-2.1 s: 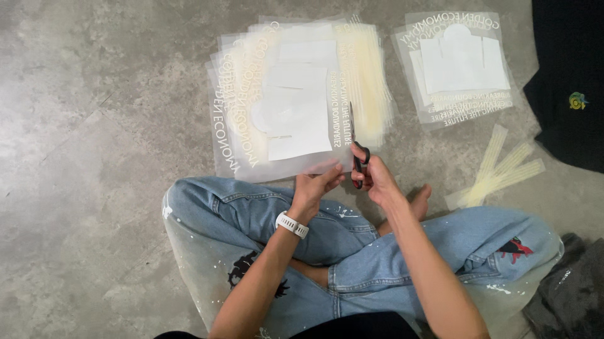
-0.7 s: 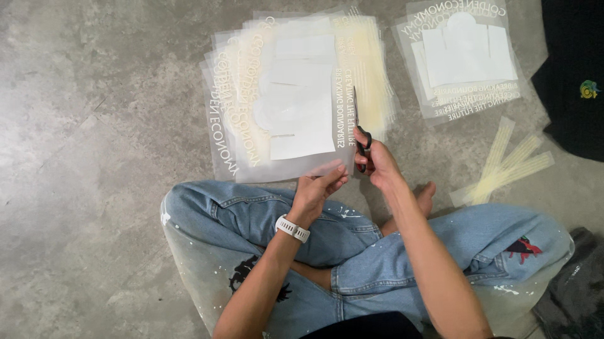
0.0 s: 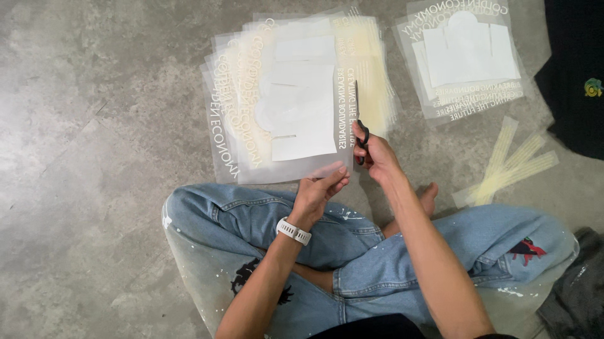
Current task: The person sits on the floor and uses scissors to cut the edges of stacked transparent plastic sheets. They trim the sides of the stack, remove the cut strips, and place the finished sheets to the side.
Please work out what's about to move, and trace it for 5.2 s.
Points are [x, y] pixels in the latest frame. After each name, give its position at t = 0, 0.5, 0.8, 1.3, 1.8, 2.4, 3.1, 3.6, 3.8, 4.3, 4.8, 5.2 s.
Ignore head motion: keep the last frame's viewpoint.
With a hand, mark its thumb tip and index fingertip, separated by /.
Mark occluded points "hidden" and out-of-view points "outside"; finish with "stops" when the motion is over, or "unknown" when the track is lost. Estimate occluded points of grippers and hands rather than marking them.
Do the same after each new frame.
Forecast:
black and red scissors: [359, 121] [361, 110] [364, 101] [419, 69] [371, 123] [517, 182] [487, 65] [516, 96] [516, 99] [414, 111] [396, 108] [384, 108]
transparent sheet with white print: [293, 117] [294, 115] [298, 114] [300, 112] [300, 114] [302, 109] [396, 100] [479, 62] [474, 59] stops
narrow clear plastic strip: hidden hidden hidden [391, 93] [388, 105] [479, 167] [520, 181] stops
left hand: [346, 168]/[342, 164] [347, 170]/[342, 165] [349, 172]/[344, 166] [341, 165]/[337, 160] [342, 164]/[338, 167] [349, 168]/[343, 165] [363, 186]/[358, 165] [326, 142]/[307, 110] [321, 139]/[306, 112] [318, 130]/[306, 113] [314, 128]/[307, 118] [319, 127]/[306, 124]
right hand: [349, 118]/[355, 140] [352, 107]/[357, 128] [357, 97]/[361, 120] [393, 78]/[399, 94] [365, 135]/[384, 137] [488, 169]/[490, 174] [438, 96]/[457, 96] [477, 98]/[485, 107] [479, 99]/[485, 111] [385, 127]/[398, 131] [381, 128]/[393, 129] [373, 127]/[388, 126]

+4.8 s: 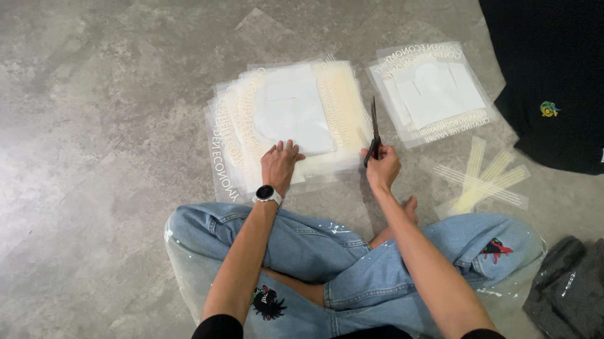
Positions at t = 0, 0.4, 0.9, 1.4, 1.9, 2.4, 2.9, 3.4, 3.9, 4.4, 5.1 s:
black and red scissors: [376, 134] [365, 134] [347, 137] [364, 130] [392, 142] [353, 149] [341, 204] [337, 196] [336, 196] [340, 191] [342, 186]
transparent sheet with white print: [293, 114] [293, 116] [295, 117] [294, 116] [297, 117] [275, 134] [277, 133] [280, 135] stops
left hand: [305, 154]/[299, 147] [308, 152]/[297, 150] [315, 166]/[311, 160] [323, 169]/[315, 149] [328, 157]/[347, 168] [293, 165]/[294, 169] [319, 167]/[298, 166] [325, 173]/[303, 169] [324, 174]/[299, 172] [326, 176]/[303, 172] [325, 174]/[306, 172]
right hand: [364, 151]/[375, 152] [357, 151]/[370, 149] [352, 154]/[362, 149] [354, 149]/[367, 148] [361, 148]/[366, 155] [335, 166]/[344, 172] [334, 208]/[337, 225] [327, 201]/[334, 217] [327, 201]/[334, 218] [331, 196]/[339, 212] [335, 190]/[340, 209]

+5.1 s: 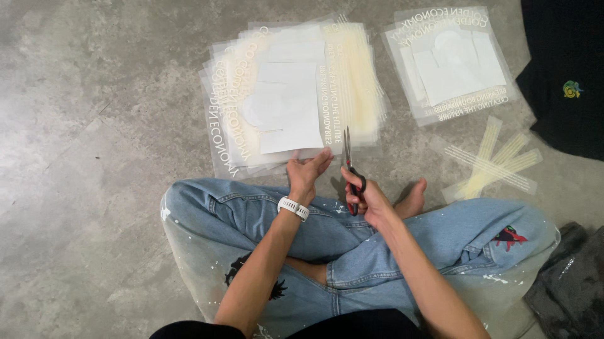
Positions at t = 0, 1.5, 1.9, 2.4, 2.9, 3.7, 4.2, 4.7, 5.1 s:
black and red scissors: [349, 165] [348, 147] [347, 146] [350, 136] [350, 135] [352, 116] [354, 107] [358, 92] [388, 122]
transparent sheet with white print: [285, 108] [289, 110] [288, 110] [293, 111] [294, 113] [296, 111] [296, 113] [299, 110] [285, 110]
left hand: [330, 150]/[309, 147] [333, 153]/[316, 148] [333, 153]/[319, 149] [337, 157]/[322, 152] [337, 156]/[323, 152] [341, 158]/[330, 155] [342, 160]/[331, 157] [343, 159]/[334, 158] [331, 151]/[325, 150]
right hand: [341, 169]/[345, 189] [336, 149]/[344, 167] [335, 148]/[343, 165] [338, 135]/[350, 156] [337, 133]/[350, 154] [340, 115]/[351, 137] [340, 104]/[355, 126] [346, 89]/[358, 112] [359, 133]/[382, 140]

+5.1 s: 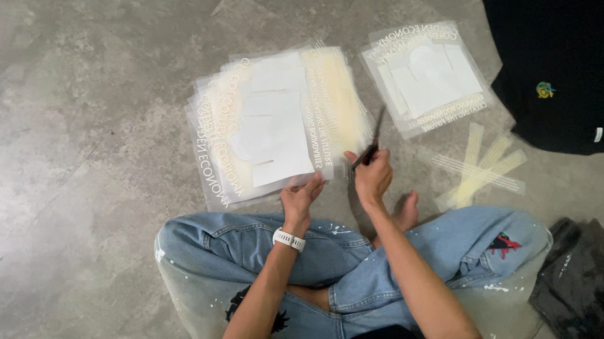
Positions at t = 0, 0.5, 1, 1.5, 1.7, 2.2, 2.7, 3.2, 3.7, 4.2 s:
black and red scissors: [375, 141] [409, 133] [482, 171] [412, 148] [412, 89] [484, 107] [460, 122] [356, 126] [327, 128] [323, 130]
transparent sheet with white print: [272, 139] [269, 144] [278, 142] [319, 143] [347, 134] [437, 82] [440, 91] stops
transparent sheet with white print: hidden hidden hidden [292, 107] [292, 107] [292, 107] [287, 110] [283, 122] [296, 130] [281, 148]
narrow clear plastic strip: [358, 137] [391, 116] [451, 173] [471, 155] stops
left hand: [322, 175]/[315, 174] [322, 177]/[314, 176] [329, 178]/[320, 177] [352, 190]/[347, 182] [348, 192]/[334, 173] [313, 168]/[294, 142] [301, 156]/[294, 141] [299, 171]/[287, 157] [315, 175]/[282, 171] [255, 180]/[273, 177]
right hand: [347, 154]/[370, 158] [397, 145]/[410, 150] [450, 170]/[463, 187] [366, 140]/[371, 150] [369, 113]/[382, 115] [446, 104]/[451, 113] [431, 108]/[421, 120] [331, 147]/[345, 146] [333, 156]/[336, 152] [317, 159]/[325, 152]

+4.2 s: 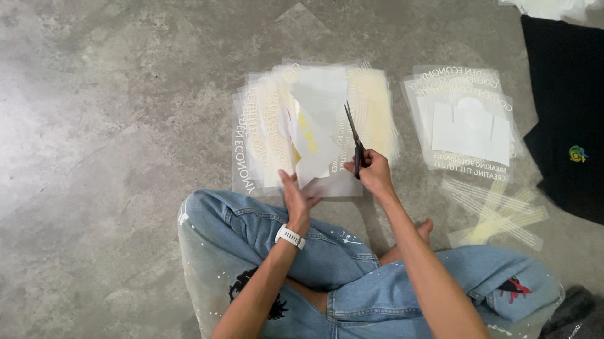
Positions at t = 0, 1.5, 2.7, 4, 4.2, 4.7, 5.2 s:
black and red scissors: [356, 138] [386, 211] [363, 226] [363, 197] [362, 197] [368, 191] [363, 187]
transparent sheet with white print: [319, 141] [311, 134] stops
left hand: [285, 168]/[299, 172] [334, 190]/[346, 162] [336, 188]/[350, 168] [330, 193]/[350, 180] [331, 193]/[350, 179] [336, 191]/[350, 177] [339, 189]/[350, 176]
right hand: [344, 164]/[353, 160] [375, 210]/[369, 233] [356, 239]/[358, 258] [355, 204]/[358, 222] [354, 206]/[358, 223] [360, 197]/[360, 215] [363, 192]/[359, 212]

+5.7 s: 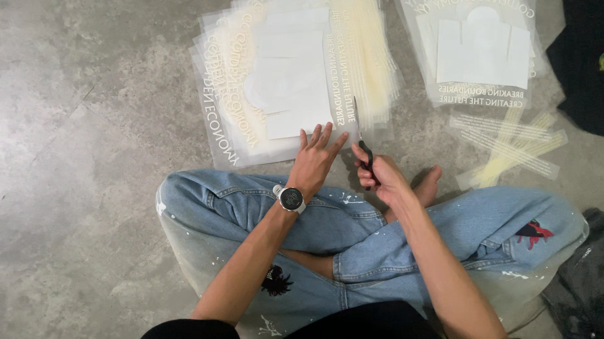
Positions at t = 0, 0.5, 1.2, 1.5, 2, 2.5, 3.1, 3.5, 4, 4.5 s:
black and red scissors: [360, 135] [360, 127] [358, 120] [358, 119] [360, 108] [361, 104] [360, 100] [361, 102] [362, 109] [359, 79]
left hand: [330, 152]/[346, 134] [329, 154]/[348, 136] [330, 154]/[349, 135] [331, 153]/[349, 135] [332, 155]/[352, 135] [330, 156]/[351, 138] [329, 158]/[351, 137] [329, 155]/[349, 132] [327, 145]/[339, 121] [329, 150]/[347, 130]
right hand: [351, 141]/[354, 161] [352, 134]/[355, 153] [347, 126]/[355, 144] [345, 128]/[357, 145] [346, 113]/[358, 133] [346, 110]/[359, 130] [346, 107]/[360, 126] [353, 107]/[359, 124] [357, 113]/[359, 133] [349, 77]/[352, 104]

